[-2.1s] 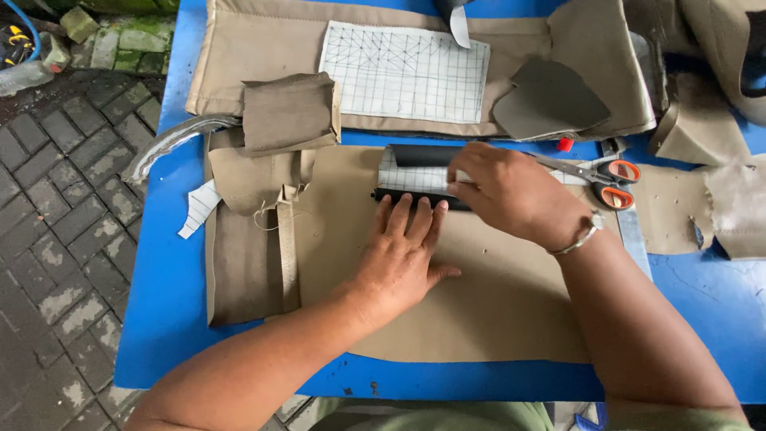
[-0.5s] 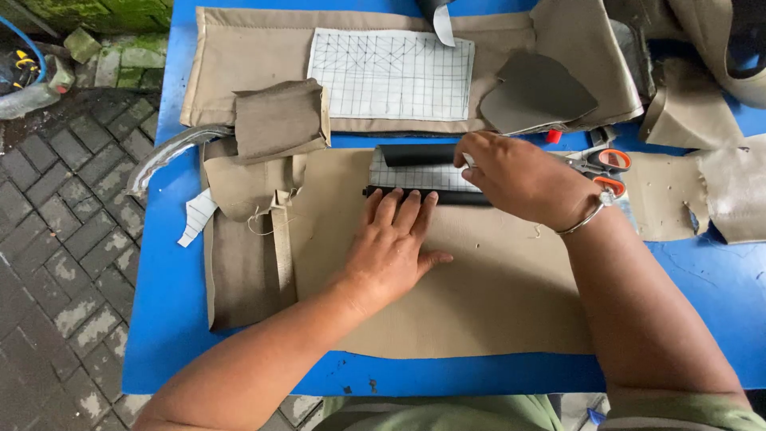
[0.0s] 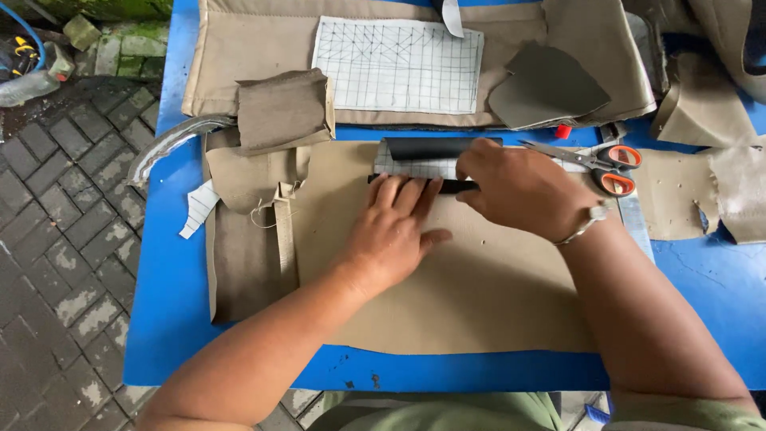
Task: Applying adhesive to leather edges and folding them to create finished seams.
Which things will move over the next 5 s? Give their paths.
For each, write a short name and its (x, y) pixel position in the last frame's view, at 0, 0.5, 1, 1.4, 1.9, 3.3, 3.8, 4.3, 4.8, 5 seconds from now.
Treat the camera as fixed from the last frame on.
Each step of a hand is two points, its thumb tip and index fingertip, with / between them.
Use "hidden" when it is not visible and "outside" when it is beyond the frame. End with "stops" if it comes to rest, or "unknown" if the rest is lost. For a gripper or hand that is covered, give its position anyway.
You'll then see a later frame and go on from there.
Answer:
black leather piece with grid backing: (436, 166) (435, 189) (436, 176) (439, 183) (440, 185) (438, 177) (433, 179) (436, 179) (438, 179) (446, 181)
small white glue tube: hidden hidden hidden hidden (470, 193) (452, 168) (420, 175) (464, 174) (467, 171) (489, 154)
left hand: (448, 240)/(434, 181) (420, 220)/(429, 213) (420, 213)/(432, 207) (419, 208)/(420, 208) (422, 209)/(423, 207) (463, 272)/(448, 205) (461, 271)/(439, 215) (467, 273)/(447, 205) (460, 260)/(448, 200) (432, 222)/(439, 209)
right hand: (464, 195)/(468, 176) (463, 218)/(470, 210) (458, 227)/(460, 166) (466, 215)/(466, 203) (463, 211)/(460, 203) (442, 129)/(442, 136) (404, 185)/(400, 174) (455, 188)/(457, 177) (455, 186)/(463, 175) (472, 164)/(482, 159)

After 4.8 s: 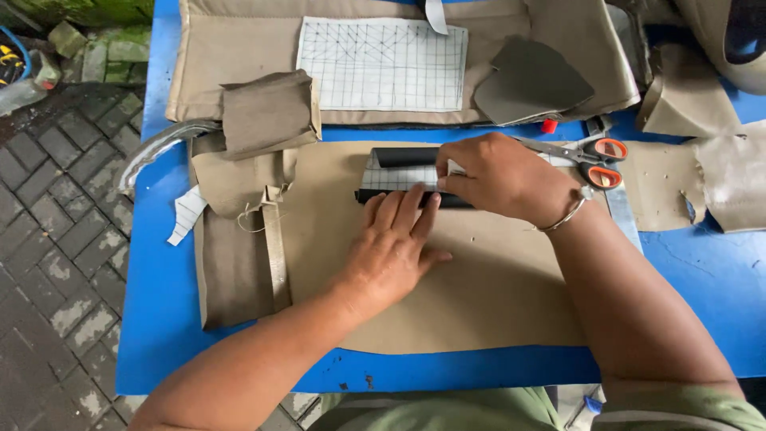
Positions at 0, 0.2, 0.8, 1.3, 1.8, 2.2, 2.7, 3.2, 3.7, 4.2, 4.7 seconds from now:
black leather piece with grid backing: (424, 178) (432, 180) (430, 177) (430, 180) (429, 182) (430, 184) (430, 184) (433, 191) stops
small white glue tube: (452, 170) (473, 152) (493, 196) (494, 200) (507, 210) (506, 202) (506, 203) (511, 212) (508, 206) (497, 215) (500, 217)
left hand: (449, 258)/(435, 199) (419, 221)/(426, 209) (410, 215)/(428, 202) (409, 210)/(416, 200) (409, 215)/(415, 203) (413, 216)/(413, 205) (408, 217)/(413, 208) (404, 219)/(406, 211) (409, 210)/(406, 207) (408, 203)/(409, 197) (397, 211)/(411, 200)
right hand: (440, 185)/(448, 173) (456, 162)/(466, 157) (468, 211)/(468, 188) (468, 207)/(467, 192) (476, 216)/(469, 194) (479, 210)/(478, 197) (479, 213)/(476, 198) (482, 224)/(480, 210) (486, 212)/(486, 199) (482, 219)/(484, 200) (489, 212)/(494, 213)

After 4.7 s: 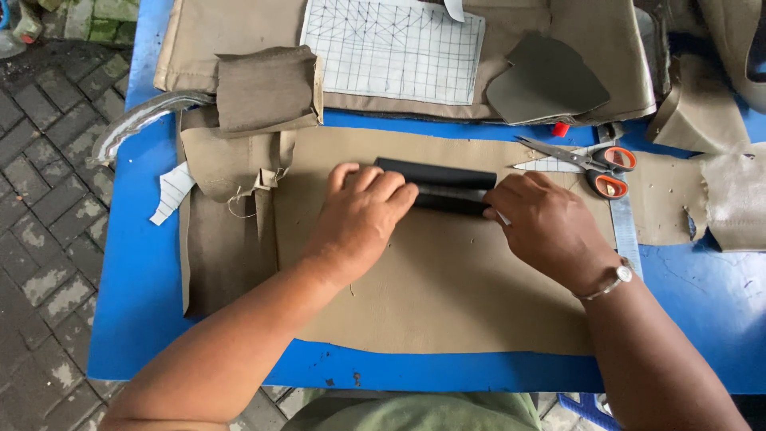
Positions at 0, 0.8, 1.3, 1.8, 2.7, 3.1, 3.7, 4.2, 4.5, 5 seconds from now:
black leather piece with grid backing: (436, 188) (435, 188) (434, 189) (429, 194) (432, 172) (428, 177) stops
small white glue tube: (503, 219) (500, 213) (490, 199) (477, 181) (477, 142) (437, 165) (417, 172) (458, 173) (470, 176) (449, 177)
left hand: (396, 204)/(412, 194) (427, 248)/(435, 208) (444, 264)/(434, 201) (440, 266)/(432, 204) (438, 267)/(434, 205) (438, 274)/(432, 206) (443, 272)/(426, 204) (444, 270)/(426, 203) (441, 267)/(427, 203) (436, 268)/(427, 205)
right hand: (492, 213)/(497, 214) (486, 219)/(480, 179) (511, 193)/(499, 181) (454, 181)/(449, 180) (456, 146)/(459, 137) (420, 174)/(418, 153) (409, 181)/(401, 167) (448, 185)/(452, 172) (464, 187)/(469, 174) (447, 190)/(450, 177)

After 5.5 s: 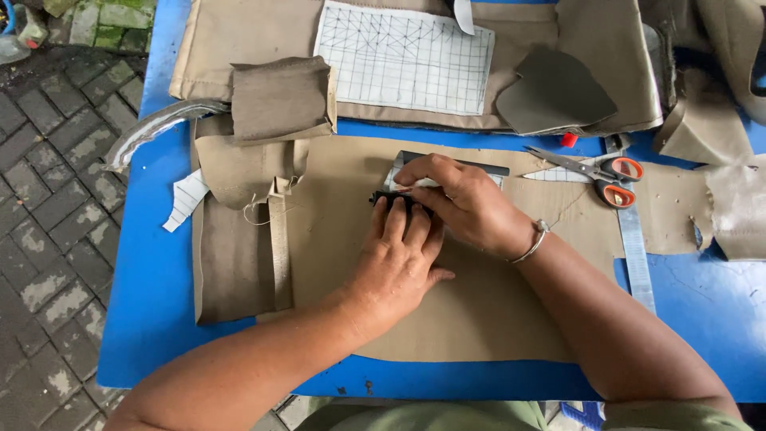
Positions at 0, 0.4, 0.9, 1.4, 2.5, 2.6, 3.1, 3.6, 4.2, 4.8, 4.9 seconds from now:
small white glue tube: (421, 183) (434, 184) (472, 183) (435, 182) (474, 185) (474, 184) (449, 183) (435, 179) (517, 164) hidden hidden
left hand: (451, 275)/(440, 219) (450, 276)/(442, 215) (451, 274)/(442, 213) (449, 273)/(440, 215) (455, 275)/(442, 215) (453, 275)/(441, 214) (450, 275)/(440, 213) (449, 276)/(441, 217) (447, 266)/(440, 212) (421, 212)/(432, 200) (419, 204)/(430, 195)
right hand: (415, 191)/(403, 180) (424, 192)/(413, 181) (466, 195)/(462, 179) (430, 193)/(420, 179) (464, 197)/(465, 183) (471, 197)/(474, 186) (444, 192)/(440, 179) (426, 189)/(419, 180) (504, 180)/(498, 170) (475, 213)/(480, 205) (476, 211)/(478, 200)

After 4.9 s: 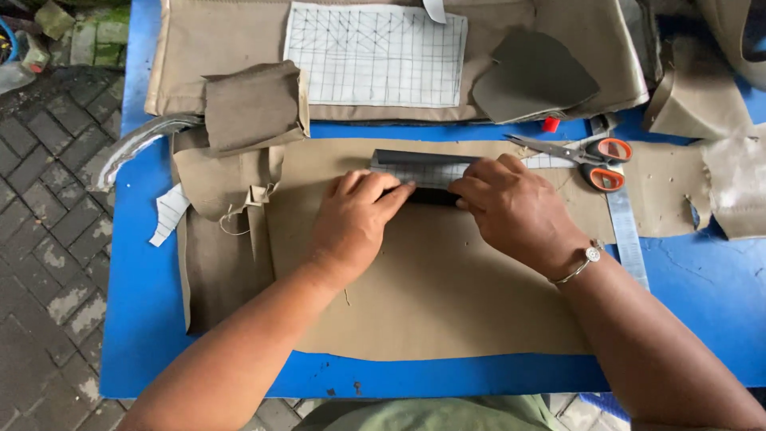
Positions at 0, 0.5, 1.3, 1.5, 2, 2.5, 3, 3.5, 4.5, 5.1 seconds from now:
black leather piece with grid backing: (429, 176) (432, 179) (429, 193) (428, 193) (426, 189) (416, 191) (407, 193) (401, 191) (418, 190) (411, 190)
small white glue tube: hidden hidden hidden hidden hidden (472, 197) (408, 169) (386, 167) (467, 167) (433, 168)
left hand: (398, 201)/(409, 191) (388, 203)/(408, 179) (386, 209)/(405, 196) (384, 210)/(406, 196) (423, 232)/(431, 211) (445, 275)/(425, 204) (434, 273)/(424, 210) (440, 270)/(419, 218) (445, 271)/(425, 204) (442, 271)/(425, 205)
right hand: (457, 204)/(459, 192) (478, 213)/(513, 206) (466, 217)/(474, 211) (471, 214)/(475, 212) (480, 204)/(474, 207) (465, 201)/(441, 183) (387, 178)/(385, 176) (367, 176)/(370, 168) (444, 177)/(451, 173) (415, 181)/(413, 169)

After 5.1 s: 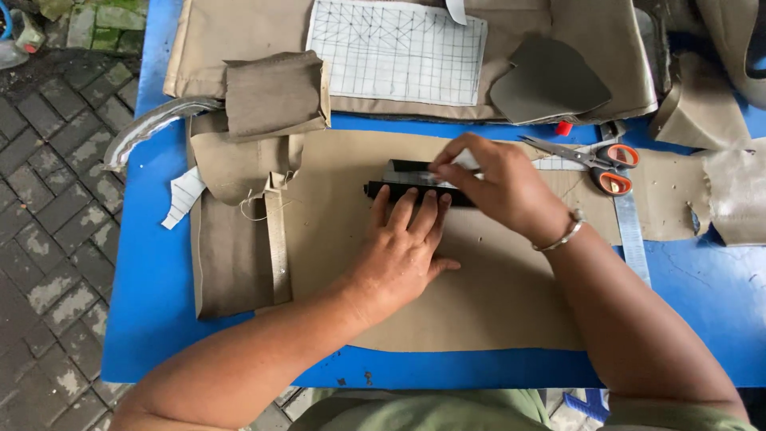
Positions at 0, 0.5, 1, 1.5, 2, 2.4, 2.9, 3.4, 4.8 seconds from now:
small white glue tube: (458, 163) (479, 164) hidden hidden hidden (480, 156) (452, 164) (423, 171) (453, 168)
left hand: (457, 265)/(445, 200) (462, 266)/(445, 200) (442, 225)/(441, 181) (420, 203)/(436, 187) (449, 246)/(447, 195) (450, 250)/(445, 198) (454, 250)/(445, 199) (450, 253)/(443, 205) (450, 247)/(441, 193)
right hand: (440, 174)/(438, 163) (462, 174)/(468, 167) (470, 201)/(477, 177) (470, 207)/(482, 199) (490, 191)/(470, 150) (462, 172)/(457, 151) (439, 173)/(439, 151) (415, 179)/(408, 165) (450, 180)/(445, 162)

